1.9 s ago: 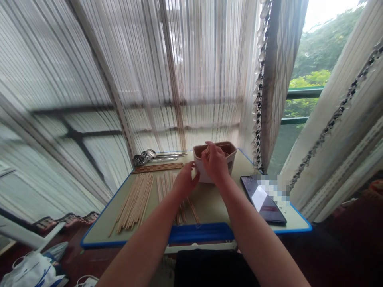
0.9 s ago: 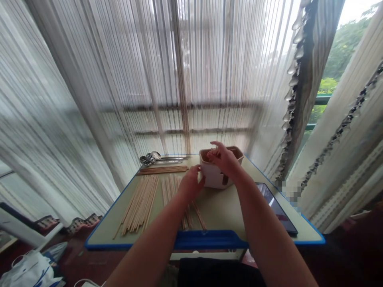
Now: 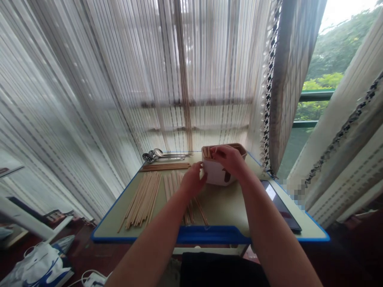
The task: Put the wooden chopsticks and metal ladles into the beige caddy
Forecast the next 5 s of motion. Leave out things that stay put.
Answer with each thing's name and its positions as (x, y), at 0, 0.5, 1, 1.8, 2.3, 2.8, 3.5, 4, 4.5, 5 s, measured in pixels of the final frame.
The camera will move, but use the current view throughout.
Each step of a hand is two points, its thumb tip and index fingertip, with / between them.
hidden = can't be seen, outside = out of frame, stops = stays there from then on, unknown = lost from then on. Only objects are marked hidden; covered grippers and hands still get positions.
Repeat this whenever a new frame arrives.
wooden chopstick: hidden hidden hidden hidden hidden hidden (156, 203) (184, 156) (242, 138) (229, 137)
left hand: (205, 174)/(203, 163) (205, 174)/(203, 163) (205, 174)/(204, 164) (182, 179)/(187, 177) (122, 195)/(127, 191) (132, 195)/(137, 194) (132, 195)/(136, 193) (134, 182)/(136, 183) (204, 169)/(198, 161) (206, 162)/(202, 155)
right hand: (214, 154)/(211, 151) (208, 155)/(206, 151) (206, 157)/(204, 151) (205, 157)/(207, 148) (176, 189)/(172, 189) unknown

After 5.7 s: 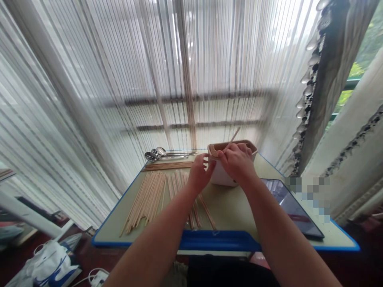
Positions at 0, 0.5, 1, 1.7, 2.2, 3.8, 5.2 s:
beige caddy: (230, 165) (236, 165) (237, 166) (237, 164) (238, 164) (237, 167) (237, 167)
wooden chopstick: (229, 143) (224, 152) (223, 153) (219, 152) (218, 150) hidden hidden
wooden chopstick: hidden hidden hidden hidden hidden (163, 202) (257, 143)
right hand: (220, 152)/(223, 156) (225, 148)/(227, 147) (224, 156)/(222, 152) (221, 149)/(217, 151) (217, 151)/(219, 153) (161, 200)/(167, 193) (255, 141)/(248, 145)

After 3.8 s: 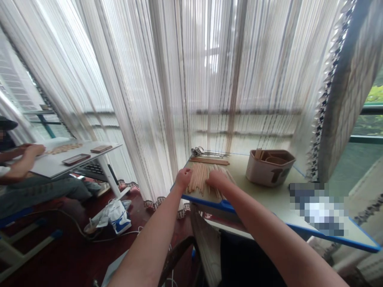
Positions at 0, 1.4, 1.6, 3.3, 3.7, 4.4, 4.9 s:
wooden chopstick: (208, 182) (288, 150) (270, 153) (259, 153) (262, 153) (268, 154) hidden
right hand: (207, 180)/(210, 177) (287, 148)/(281, 151) (271, 149)/(271, 155) (253, 155)/(255, 157) (260, 155)/(264, 159) (267, 155)/(273, 148) (274, 177)/(277, 174)

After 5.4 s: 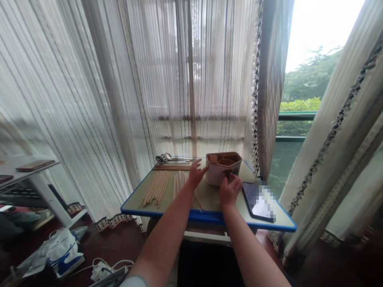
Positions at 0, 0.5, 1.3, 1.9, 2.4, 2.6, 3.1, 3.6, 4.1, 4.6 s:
wooden chopstick: hidden hidden (161, 200) (169, 196) (167, 194) (166, 193) (160, 218) (168, 239) (175, 212) (172, 214)
left hand: (208, 167)/(202, 160) (181, 158)/(180, 157) (139, 168)/(142, 168) (147, 178)/(150, 177) (152, 178)/(153, 177) (151, 178)/(152, 177) (162, 177)/(162, 172) (171, 175)/(170, 172) (143, 175)/(143, 175) (146, 176)/(147, 178)
right hand: (227, 178)/(230, 175) (214, 179)/(216, 176) (196, 187)/(195, 186) (168, 193)/(169, 192) unknown

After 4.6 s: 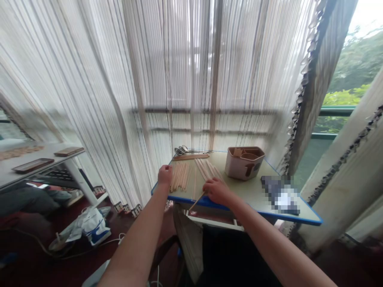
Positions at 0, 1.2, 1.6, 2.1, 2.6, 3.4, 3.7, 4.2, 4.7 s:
wooden chopstick: (197, 201) (256, 144) (248, 145) (241, 151) (238, 151) hidden hidden hidden hidden
left hand: (170, 166)/(170, 168) (229, 168)/(224, 160) (231, 170)/(228, 163) (231, 169)/(229, 162) (232, 169)/(229, 162) (182, 144)/(190, 145) (171, 151)/(176, 151) (176, 163)/(177, 162) (178, 165)/(177, 165)
right hand: (209, 192)/(204, 190) (251, 143)/(244, 148) (242, 145)/(240, 151) (242, 143)/(239, 150) (239, 146)/(236, 152) (212, 184)/(208, 180) (189, 180)/(189, 180) (193, 179)/(188, 178) (194, 178)/(190, 179)

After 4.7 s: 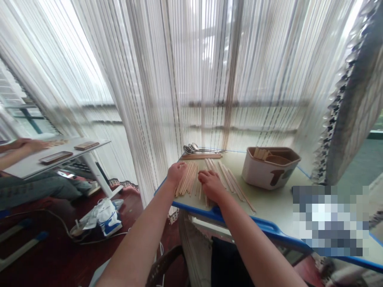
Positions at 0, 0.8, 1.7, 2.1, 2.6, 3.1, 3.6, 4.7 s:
wooden chopstick: (201, 186) (255, 154) (255, 131) (265, 126) (264, 132) (265, 132) (257, 148) hidden
left hand: (186, 165)/(185, 164) (192, 153)/(193, 151) (244, 166)/(243, 159) (241, 165)/(239, 160) (241, 166)/(240, 161) stops
right hand: (203, 182)/(199, 183) (252, 161)/(259, 151) (255, 127)/(257, 114) (265, 127)/(261, 125) (254, 132)/(253, 143) (256, 141)/(261, 150) (252, 139)/(256, 149) (221, 173)/(218, 175)

